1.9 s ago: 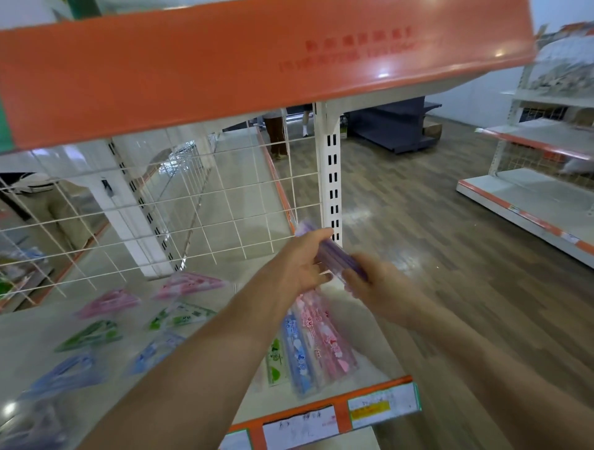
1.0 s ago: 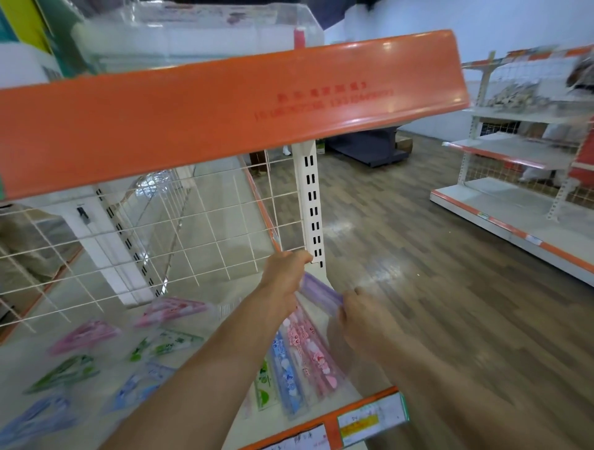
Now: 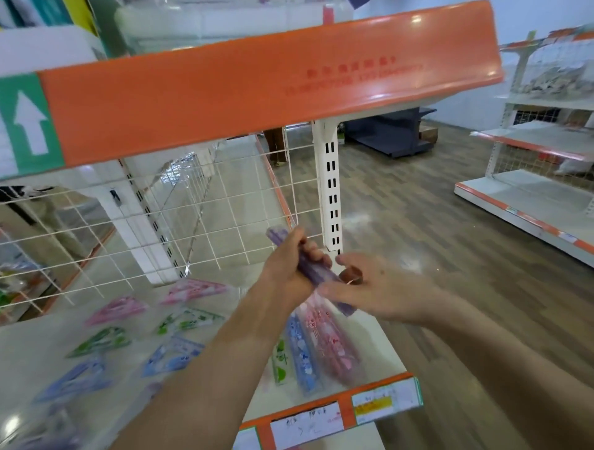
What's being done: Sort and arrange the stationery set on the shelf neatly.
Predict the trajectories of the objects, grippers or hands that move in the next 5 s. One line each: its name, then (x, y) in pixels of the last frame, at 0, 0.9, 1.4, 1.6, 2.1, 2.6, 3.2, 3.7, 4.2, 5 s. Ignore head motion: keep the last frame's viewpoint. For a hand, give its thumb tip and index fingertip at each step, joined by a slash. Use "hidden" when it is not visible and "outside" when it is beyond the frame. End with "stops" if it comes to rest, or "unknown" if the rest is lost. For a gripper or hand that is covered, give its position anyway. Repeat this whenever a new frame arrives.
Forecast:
purple ruler stack: (313, 270) (345, 274) (360, 305) (361, 307) (358, 307) (362, 306) (278, 327) stops
pink ruler stack: (329, 339) (329, 339) (329, 339) (329, 339) (329, 339) (329, 339) (329, 339) (329, 339) (256, 356) (257, 348)
left hand: (309, 227)/(305, 240) (334, 220)/(343, 239) (329, 288)/(335, 290) (327, 290)/(333, 292) (327, 282)/(328, 277) (328, 291)/(326, 285) (297, 302)/(301, 300) (290, 327)/(302, 315) (286, 333)/(304, 321) (279, 329)/(303, 321)
right hand: (315, 283)/(330, 277) (354, 290)/(355, 295) (363, 315)/(370, 318) (363, 319)/(365, 315) (367, 290)/(369, 299) (354, 283)/(356, 287) (327, 290)/(330, 285) (310, 318)/(312, 305) (309, 326)/(314, 306) (309, 316)/(317, 293)

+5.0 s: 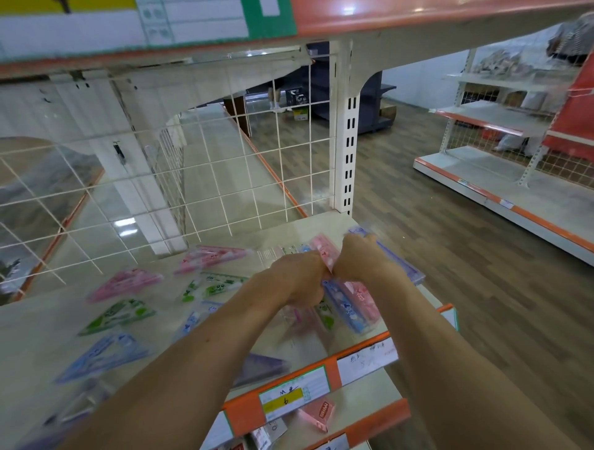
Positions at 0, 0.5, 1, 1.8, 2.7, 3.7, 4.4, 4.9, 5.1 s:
pink ruler stack: (350, 283) (349, 283) (347, 239) (308, 272) (306, 271) (288, 249) (285, 250) (280, 246) (304, 227)
translucent pink ruler: hidden hidden (353, 281) (353, 281) (330, 245) (318, 242) (313, 235) (320, 235) (312, 239)
left hand: (315, 283)/(333, 276) (314, 284)/(334, 274) (324, 231)/(328, 244) (313, 254)/(318, 255) (310, 257)/(315, 256) (290, 233)/(289, 233) (287, 231)/(283, 236) (282, 232)/(287, 231) (295, 200)/(318, 207)
right hand: (341, 270)/(344, 249) (342, 260)/(342, 253) (339, 233)/(343, 238) (353, 264)/(348, 255) (340, 257)/(338, 251) (303, 226)/(310, 222) (301, 222)/(304, 220) (306, 216)/(309, 215) (293, 196)/(295, 202)

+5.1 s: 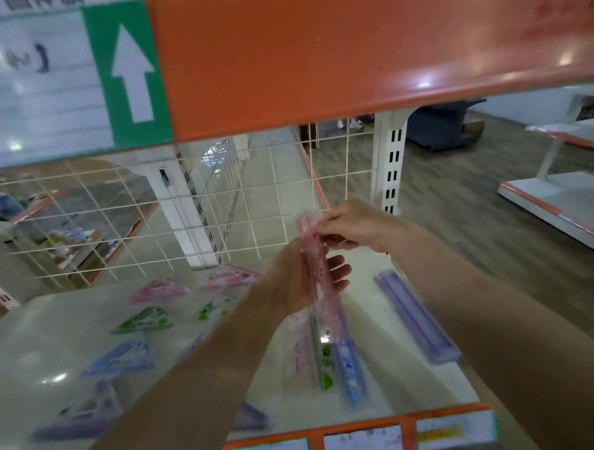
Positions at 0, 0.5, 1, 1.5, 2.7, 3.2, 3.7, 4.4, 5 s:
pink ruler stack: (318, 269) (401, 309) (423, 307) (440, 322) (400, 322) (402, 320) (418, 366) (379, 380) (378, 365)
left hand: (317, 236)/(339, 248) (381, 283)/(393, 266) (392, 250)/(394, 247) (389, 254)/(389, 246) (351, 236)/(348, 250) (334, 219)/(348, 233) (329, 238)/(331, 238) (318, 249)/(320, 258) (334, 261)/(334, 265)
right hand: (315, 232)/(317, 238) (367, 255)/(357, 239) (357, 239)/(336, 205) (363, 233)/(340, 218) (363, 323)/(371, 336) (365, 329)/(376, 343) (352, 324)/(379, 340) (369, 323)/(382, 318) (373, 321)/(382, 312)

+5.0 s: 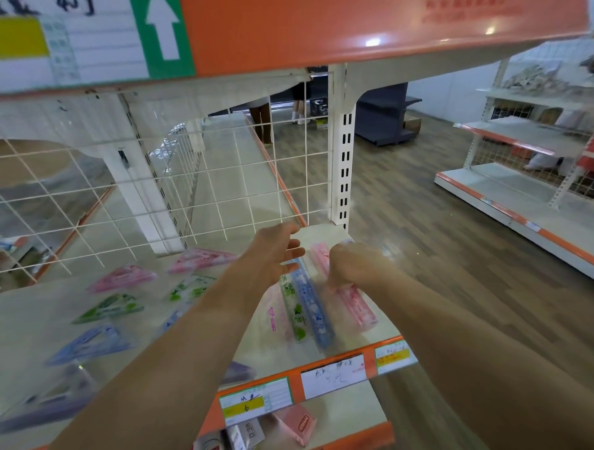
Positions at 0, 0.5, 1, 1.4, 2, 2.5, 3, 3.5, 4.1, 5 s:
blue ruler stack: (312, 302) (312, 302) (312, 302) (312, 302) (318, 303) (316, 290) (321, 299) (315, 259) (319, 228) (316, 254)
left hand: (300, 230)/(300, 234) (312, 231)/(307, 247) (336, 235)/(326, 258) (288, 250)/(290, 256) (291, 296)/(293, 301) (326, 318)/(309, 303) (328, 320)/(310, 296) (313, 257)/(317, 249) (309, 241)/(319, 239) (309, 242)/(314, 243)
right hand: (336, 282)/(343, 271) (347, 260)/(349, 260) (349, 272)/(355, 267) (312, 285)/(297, 282) (313, 291)/(292, 281) (306, 246)/(287, 247) (302, 254)/(299, 260) (275, 218)/(263, 189) (300, 198)/(281, 171) (304, 224)/(308, 231)

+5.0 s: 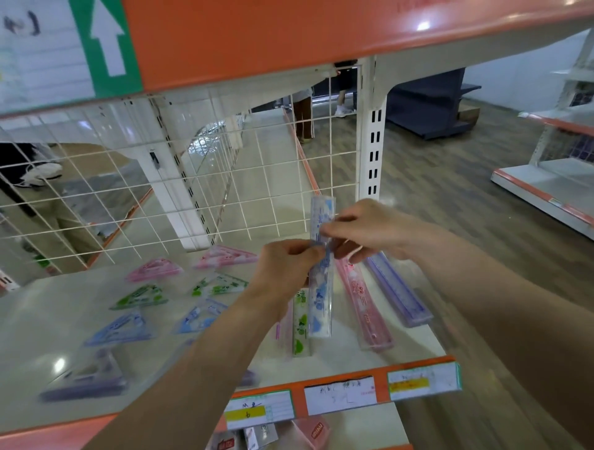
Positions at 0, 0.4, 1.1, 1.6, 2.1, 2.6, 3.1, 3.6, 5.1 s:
blue ruler stack: (321, 267) (325, 281) (330, 304) (327, 320) (330, 328) stops
left hand: (324, 250)/(329, 251) (329, 258)/(330, 268) (315, 284)/(320, 277) (330, 290)/(323, 284) (341, 291)/(334, 278) (337, 288)/(331, 276) (337, 264)/(331, 255) (342, 266)/(331, 259) (288, 320)/(288, 302)
right hand: (319, 230)/(324, 238) (310, 243)/(325, 251) (332, 271)/(338, 272) (356, 254)/(363, 260) (349, 269)/(352, 265) (347, 273)/(349, 261) (378, 277)/(400, 264) (379, 278)/(395, 267) (297, 320)/(297, 301)

